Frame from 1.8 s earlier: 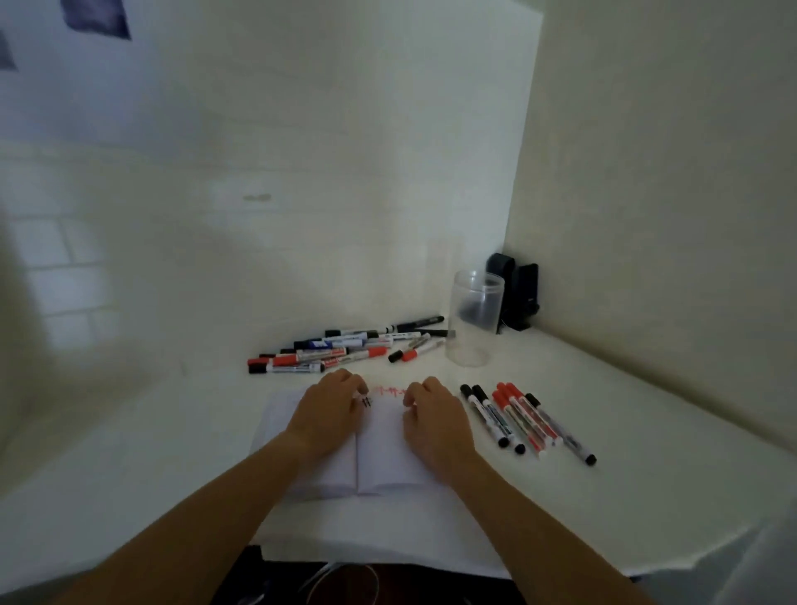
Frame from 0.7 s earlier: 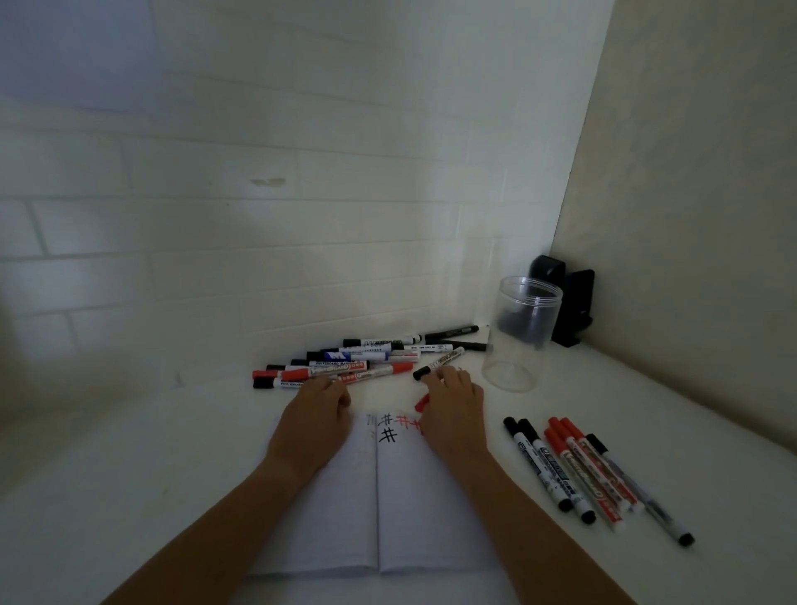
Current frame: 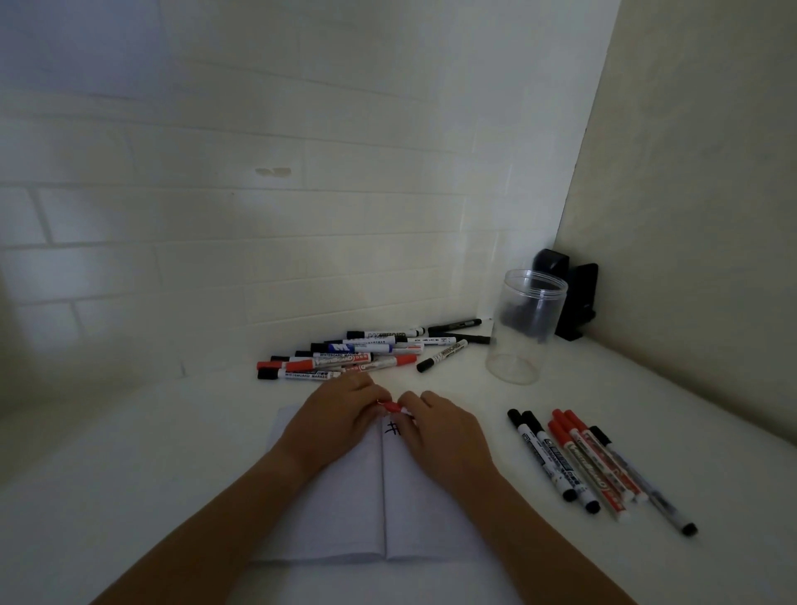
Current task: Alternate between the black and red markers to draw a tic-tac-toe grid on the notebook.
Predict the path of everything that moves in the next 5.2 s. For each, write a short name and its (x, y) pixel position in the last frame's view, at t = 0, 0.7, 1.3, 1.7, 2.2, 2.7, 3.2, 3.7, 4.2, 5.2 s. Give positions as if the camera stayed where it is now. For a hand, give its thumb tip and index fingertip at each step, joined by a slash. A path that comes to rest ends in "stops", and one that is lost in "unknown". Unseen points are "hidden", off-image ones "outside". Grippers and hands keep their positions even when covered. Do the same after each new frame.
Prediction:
white marker with red ends: (405, 412) (397, 409) (446, 415) (437, 409) (426, 401) (461, 400) (455, 405) (458, 405) (458, 404) (452, 405)
red marker cap: (390, 407) (387, 404) (404, 394) stops
left hand: (382, 402)/(387, 396) (379, 402)/(387, 401) (384, 398)/(387, 370) (385, 406)/(390, 404) (404, 449)/(391, 399) (405, 450)/(394, 408) (405, 449)/(394, 411) (404, 449)/(397, 413) (405, 450)/(397, 412) (379, 392)/(389, 387)
right hand: (399, 412)/(405, 413) (404, 413)/(404, 412) (414, 416)/(420, 380) (441, 411)/(423, 385) (437, 399)/(433, 382) (428, 389)/(436, 403) (429, 404)/(432, 420) (436, 412)/(439, 425) (435, 409)/(439, 425) (443, 397)/(426, 384)

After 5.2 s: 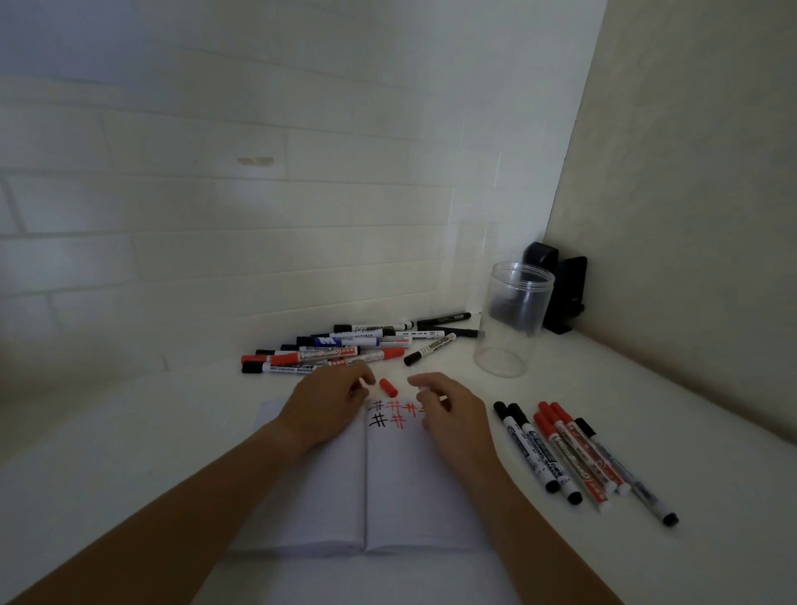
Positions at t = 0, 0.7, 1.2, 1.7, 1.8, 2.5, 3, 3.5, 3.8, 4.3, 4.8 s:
white marker with red ends: (436, 397) (424, 403) (440, 410) (454, 427) (455, 428) (516, 457) (523, 456) (514, 442) stops
red marker cap: (389, 387) (382, 382) (402, 393) (411, 413) (412, 414) hidden hidden (492, 407) stops
white marker with black ends: (284, 368) (284, 368) (284, 368) (284, 368) (284, 368) (284, 368) (284, 368) (255, 367) (287, 366) (371, 384) (368, 397)
black marker cap: (252, 367) (252, 367) (252, 367) (252, 367) (252, 367) (252, 367) (252, 367) (247, 366) (245, 366) (295, 380) (353, 396)
red-capped marker with red label: (314, 355) (314, 355) (314, 355) (314, 355) (314, 355) (314, 355) (314, 355) (314, 355) (318, 352) (284, 366) (291, 354)
left hand: (364, 385)/(375, 380) (369, 378)/(381, 380) (387, 390)/(406, 367) (363, 392)/(373, 393) (364, 392)/(374, 391) (365, 392)/(374, 392) (332, 392)/(346, 376) (295, 372)/(316, 359) (294, 370)/(314, 358) (373, 385)/(382, 357) (359, 396)/(359, 404)
right hand: (428, 389)/(410, 377) (425, 404)/(425, 402) (410, 393)/(412, 405) (400, 403)/(434, 429) (405, 407)/(434, 429) (481, 414)/(481, 391) (456, 407)/(463, 401) (432, 413)/(436, 406) (407, 401)/(405, 404) (396, 386)/(387, 385) (373, 403)/(370, 400)

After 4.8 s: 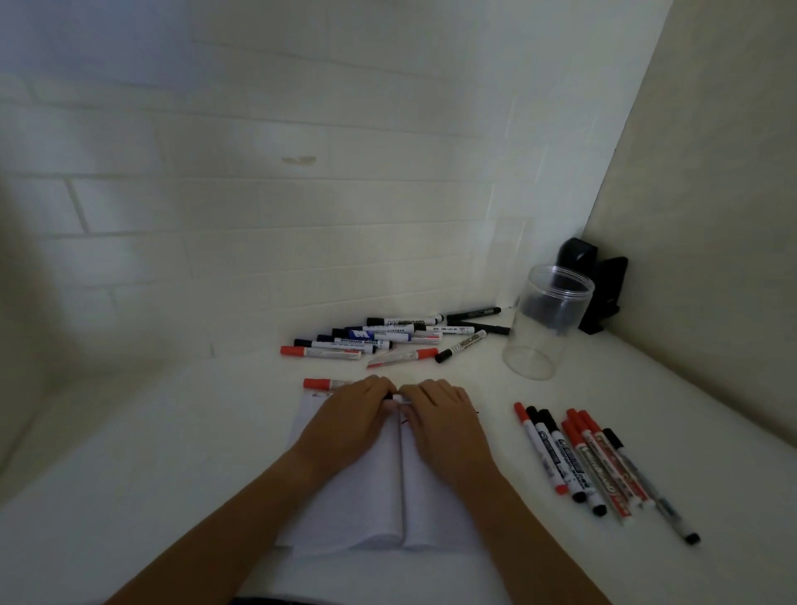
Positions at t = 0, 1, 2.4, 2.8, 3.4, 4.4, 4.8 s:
white marker with black ends: (402, 398) (452, 370) (490, 404) (488, 407) (494, 404) (492, 407) (459, 415)
left hand: (394, 397)/(393, 402) (385, 400)/(380, 404) (422, 435)/(404, 387) (424, 436)/(404, 388) (421, 434)/(403, 387) (374, 410)/(393, 376) (379, 401)/(397, 369)
right hand: (407, 404)/(404, 399) (453, 395)/(440, 379) (462, 404)/(470, 418) (459, 408)/(472, 420) (462, 404)/(477, 418) (456, 388)/(466, 403) (432, 395)/(425, 402)

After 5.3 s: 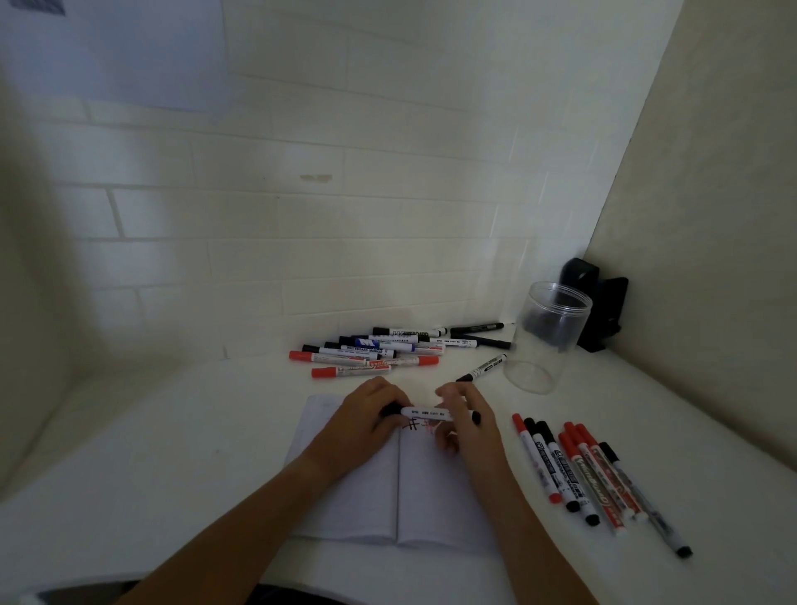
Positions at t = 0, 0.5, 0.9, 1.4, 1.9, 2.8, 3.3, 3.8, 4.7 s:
white marker with black ends: (430, 413) (430, 419) (447, 442) (483, 445) (537, 451) (534, 458) stops
black marker cap: (391, 410) (392, 413) (414, 423) (445, 413) (513, 413) (506, 413) stops
white marker with black ends: (482, 369) (482, 369) (482, 369) (482, 369) (482, 369) (483, 364) (443, 386) (449, 417) (455, 421)
black marker cap: (464, 379) (464, 379) (464, 379) (464, 379) (464, 379) (464, 370) (423, 382) (412, 414) (419, 432)
left hand: (405, 412)/(408, 407) (403, 422)/(408, 387) (403, 428)/(416, 387) (394, 413)/(404, 398) (396, 409)/(404, 413) (458, 374)/(451, 375) (411, 382)/(412, 379) (403, 405)/(404, 412) (409, 407)/(406, 419)
right hand: (442, 386)/(437, 399) (415, 410)/(414, 422) (396, 413)/(415, 435) (434, 406)/(450, 421) (463, 417)/(457, 406) (458, 410)/(457, 412) (453, 406)/(457, 387) (417, 415)/(421, 412) (417, 413)/(426, 413)

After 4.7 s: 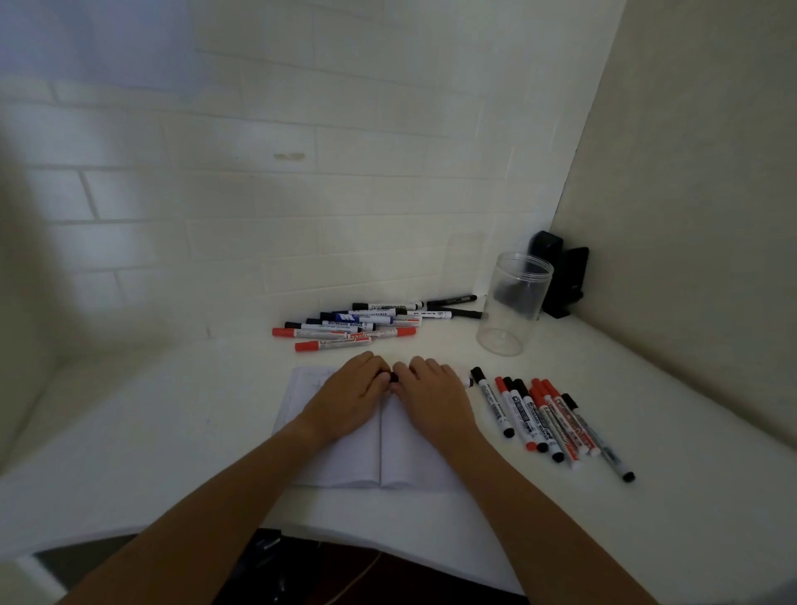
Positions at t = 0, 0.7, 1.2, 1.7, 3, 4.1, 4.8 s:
white marker with black ends: (430, 379) (431, 392) (438, 350) (456, 367) (475, 369) (476, 369) (433, 377)
black marker cap: (394, 377) (391, 378) (445, 330) stops
left hand: (388, 371)/(386, 382) (387, 370)/(384, 381) (365, 368)/(366, 364) (375, 373)/(366, 369) (406, 409)/(395, 373) (405, 408)/(395, 374) (388, 373)/(395, 379)
right hand: (396, 377)/(405, 377) (390, 381)/(404, 371) (436, 372)/(427, 358) (477, 361)/(473, 331) (450, 378)/(450, 394) (452, 376)/(456, 393) (452, 368)/(436, 354)

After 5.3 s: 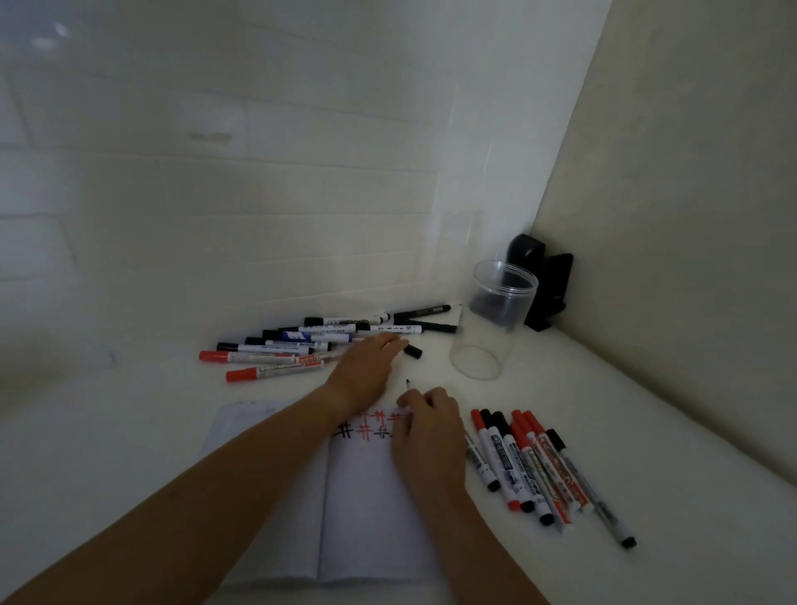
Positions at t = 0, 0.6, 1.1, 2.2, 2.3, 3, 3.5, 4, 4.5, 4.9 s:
white marker with black ends: (411, 397) (409, 392) (387, 408) (390, 433) (393, 435) (439, 463) (443, 444) (490, 486) (481, 476) (481, 476)
black marker cap: (412, 351) (380, 348) (346, 391) (358, 422) (359, 425) (389, 438) (396, 410) (418, 413) (438, 416) (453, 418)
red-capped marker with red label: (275, 371) (275, 371) (275, 371) (275, 371) (275, 371) (275, 371) (275, 371) (284, 371) (355, 390) (359, 418)
left hand: (384, 363)/(404, 337) (377, 350)/(392, 339) (345, 381)/(351, 376) (333, 402)/(363, 396) (332, 400)/(361, 396) (330, 395)/(355, 396) (327, 394)/(351, 390) (250, 381)/(253, 363) (313, 385)/(321, 382) (346, 402)/(343, 421)
right hand: (406, 419)/(401, 406) (408, 417)/(400, 383) (401, 416)/(395, 404) (366, 413)/(397, 442) (369, 414)/(380, 414) (379, 415)/(400, 449) (397, 425)/(408, 417) (435, 442)/(430, 419) (400, 420)/(402, 407) (363, 423)/(364, 426)

